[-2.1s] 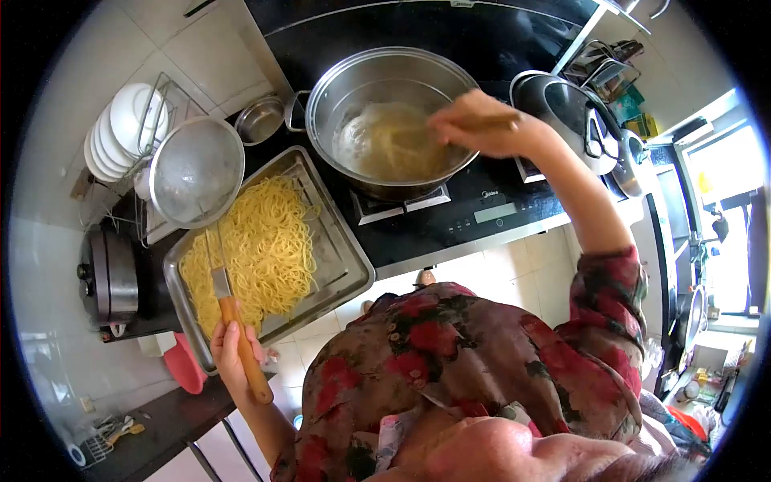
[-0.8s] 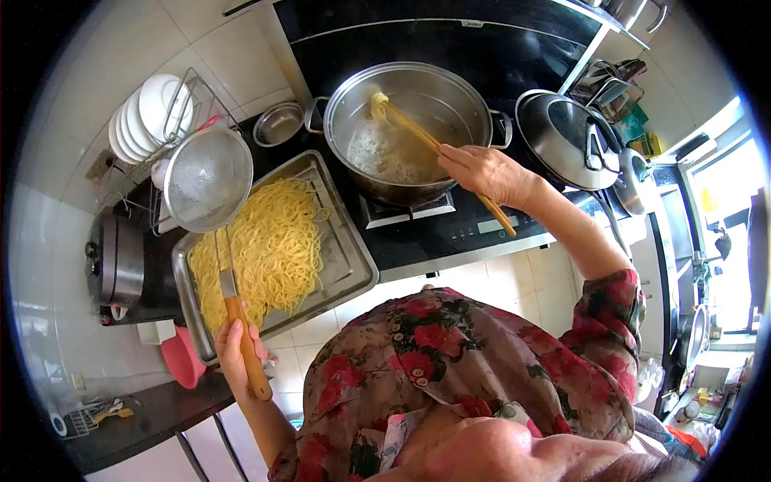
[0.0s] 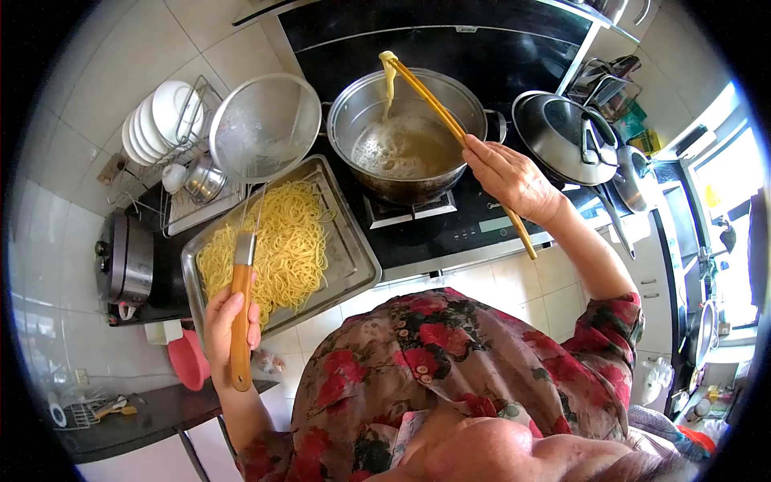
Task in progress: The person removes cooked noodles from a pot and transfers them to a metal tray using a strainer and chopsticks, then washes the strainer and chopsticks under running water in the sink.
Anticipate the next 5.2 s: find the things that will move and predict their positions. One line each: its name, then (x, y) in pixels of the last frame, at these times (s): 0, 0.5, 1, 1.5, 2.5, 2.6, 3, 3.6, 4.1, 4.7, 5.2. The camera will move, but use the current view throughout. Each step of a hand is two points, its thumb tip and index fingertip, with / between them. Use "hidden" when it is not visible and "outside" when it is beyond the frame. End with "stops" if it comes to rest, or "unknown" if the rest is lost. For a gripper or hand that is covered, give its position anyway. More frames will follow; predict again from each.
mesh strainer with wooden handle: (264, 136) (280, 132) (215, 191) (195, 197) (233, 142) (235, 140) (239, 142) (233, 146) (234, 149) (248, 139) (347, 111)
pair of long wooden chopsticks: (465, 140) (451, 134) (350, 197) (479, 143) (498, 95) (497, 96) (473, 99) (485, 128) (458, 148) (468, 155) (472, 159)
small clump of yellow noodles: (389, 78) (309, 61) (203, 217) hidden hidden hidden hidden hidden hidden hidden hidden
small clump of yellow noodles: hidden hidden hidden hidden hidden hidden hidden hidden (413, 117) (415, 102) (420, 102)
left hand: (235, 292)/(250, 276) (236, 259)/(255, 251) (208, 332)/(222, 318) (209, 342)/(193, 323) (228, 298)/(231, 289) (229, 294)/(232, 285) (232, 289)/(234, 279) (226, 293)/(231, 287) (228, 302)/(236, 292) (225, 297)/(233, 282) (254, 228)/(268, 229)
right hand: (481, 165)/(469, 148) (492, 184)/(473, 156) (374, 207)/(348, 190) (494, 139)/(485, 133) (515, 65)/(505, 76) (508, 71)/(500, 82) (484, 82)/(475, 90) (493, 123)/(481, 121) (460, 156)/(452, 147) (478, 174)/(469, 159) (483, 181)/(473, 164)

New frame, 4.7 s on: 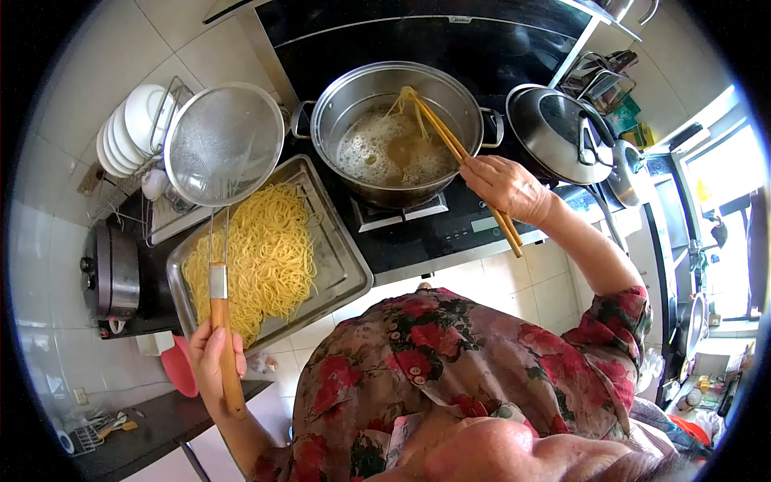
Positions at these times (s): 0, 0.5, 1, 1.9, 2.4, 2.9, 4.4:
mesh strainer with wooden handle: (224, 152) (333, 122) (391, 143) (394, 137) (402, 135) (407, 139) (379, 99)
pair of long wooden chopsticks: (465, 161) (470, 167) (481, 175) (483, 116) (512, 134) (518, 133) (577, 125)
small clump of yellow noodles: (407, 104) (413, 103) (422, 106) (411, 145) (420, 142) (423, 148) (393, 107)
left hand: (215, 326)/(221, 307) (237, 264)/(253, 260) (336, 175)/(332, 193) (342, 176)/(340, 191) (344, 170)/(335, 187) (349, 178)/(340, 193) (287, 211)/(328, 211)
right hand: (475, 182)/(466, 167) (481, 190)/(471, 172) (492, 204)/(484, 187) (482, 109)/(476, 104) (499, 127)/(491, 131) (505, 132)/(498, 126) (577, 138)/(564, 132)

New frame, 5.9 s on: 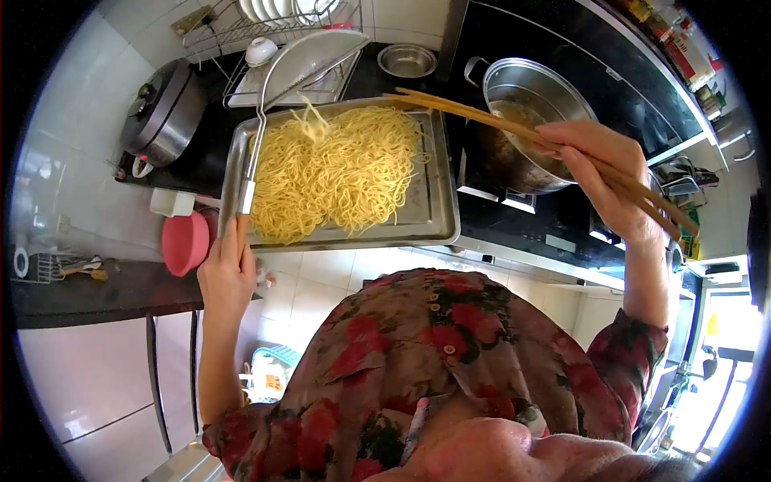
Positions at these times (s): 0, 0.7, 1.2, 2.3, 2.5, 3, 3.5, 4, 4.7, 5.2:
mesh strainer with wooden handle: (307, 69) (272, 44) (471, 22) (700, 354) (682, 396) (690, 373) (698, 342) (704, 347) (696, 353) (692, 352)
pair of long wooden chopsticks: (545, 141) (487, 206) (643, 257) (647, 448) (642, 459) (666, 437) (681, 377) (671, 373) stops
left hand: (244, 243)/(238, 218) (257, 226)/(264, 214) (339, 207)/(352, 187) (636, 397)/(639, 381) (649, 409)/(648, 405) (670, 376)/(668, 374) (683, 343)/(681, 343) (694, 348)/(691, 347) (689, 351)/(685, 351) (686, 350)/(683, 351)
right hand: (564, 155)/(549, 138) (488, 211)/(480, 203) (672, 298)/(661, 284) (633, 473)/(639, 462) (638, 466)/(641, 460) (672, 430)/(674, 430) (683, 373)/(680, 374) (689, 362)/(687, 362) (684, 361)/(684, 361) (680, 361)/(680, 361)

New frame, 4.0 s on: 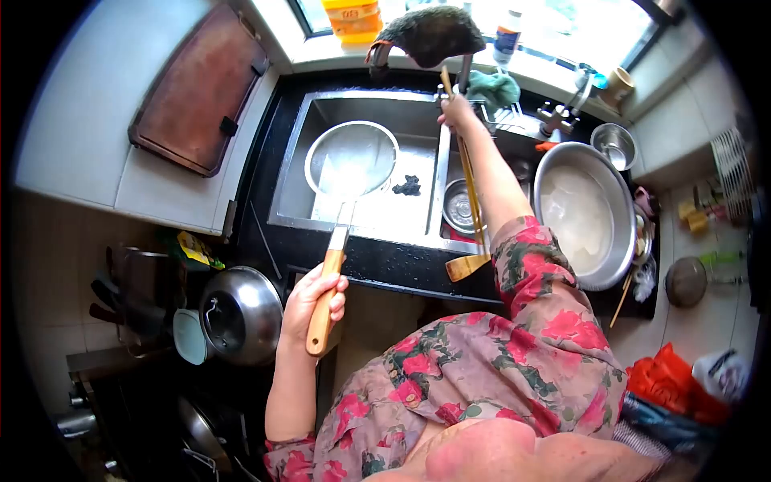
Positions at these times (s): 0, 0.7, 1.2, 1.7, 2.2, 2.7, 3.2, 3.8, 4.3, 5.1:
mesh strainer with wooden handle: (351, 165) (394, 143) (392, 160) (403, 152) (362, 154) (388, 164) (392, 184) (391, 168) (374, 160) (377, 168)
pair of long wooden chopsticks: (464, 157) (466, 133) (464, 140) (463, 142) (459, 144) (459, 146) (461, 151) (459, 153) stops
metal faucet handle: (451, 101) (451, 108) (451, 117) (449, 119) (445, 121) (445, 123) (445, 126) stops
left hand: (333, 274)/(343, 259) (372, 222)/(380, 215) (366, 239)/(377, 230) (356, 259)/(358, 230) (317, 261)/(317, 234) (347, 231)/(348, 211) (336, 243)/(342, 222) (327, 240)/(338, 216) (333, 260)/(332, 234) (355, 275)/(351, 257)
right hand: (442, 102)/(443, 105) (442, 109)/(442, 106) (443, 119)/(444, 117) (439, 122)/(440, 119) (436, 122)/(436, 120) stops

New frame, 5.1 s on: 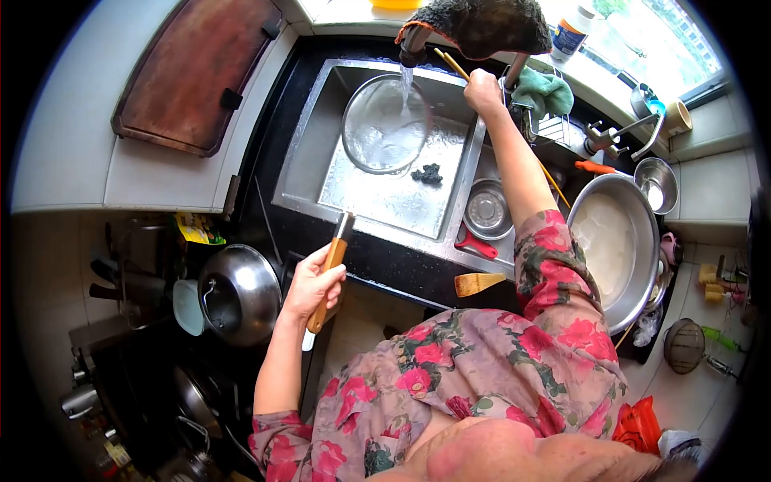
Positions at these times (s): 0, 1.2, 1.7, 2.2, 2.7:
mesh strainer with wooden handle: (385, 128) (390, 118) (417, 117) (359, 137) (224, 354)
pair of long wooden chopsticks: (499, 118) (500, 121) (503, 123) (484, 153) (409, 272)
left hand: (346, 269)/(345, 242) (371, 240)/(372, 241) (374, 229)/(396, 219) (325, 278)/(313, 244) (273, 406)/(252, 399)
right hand: (470, 86)/(471, 83) (472, 89)/(472, 86) (475, 91)/(475, 88) (478, 80)/(476, 93) (367, 242)/(362, 225)

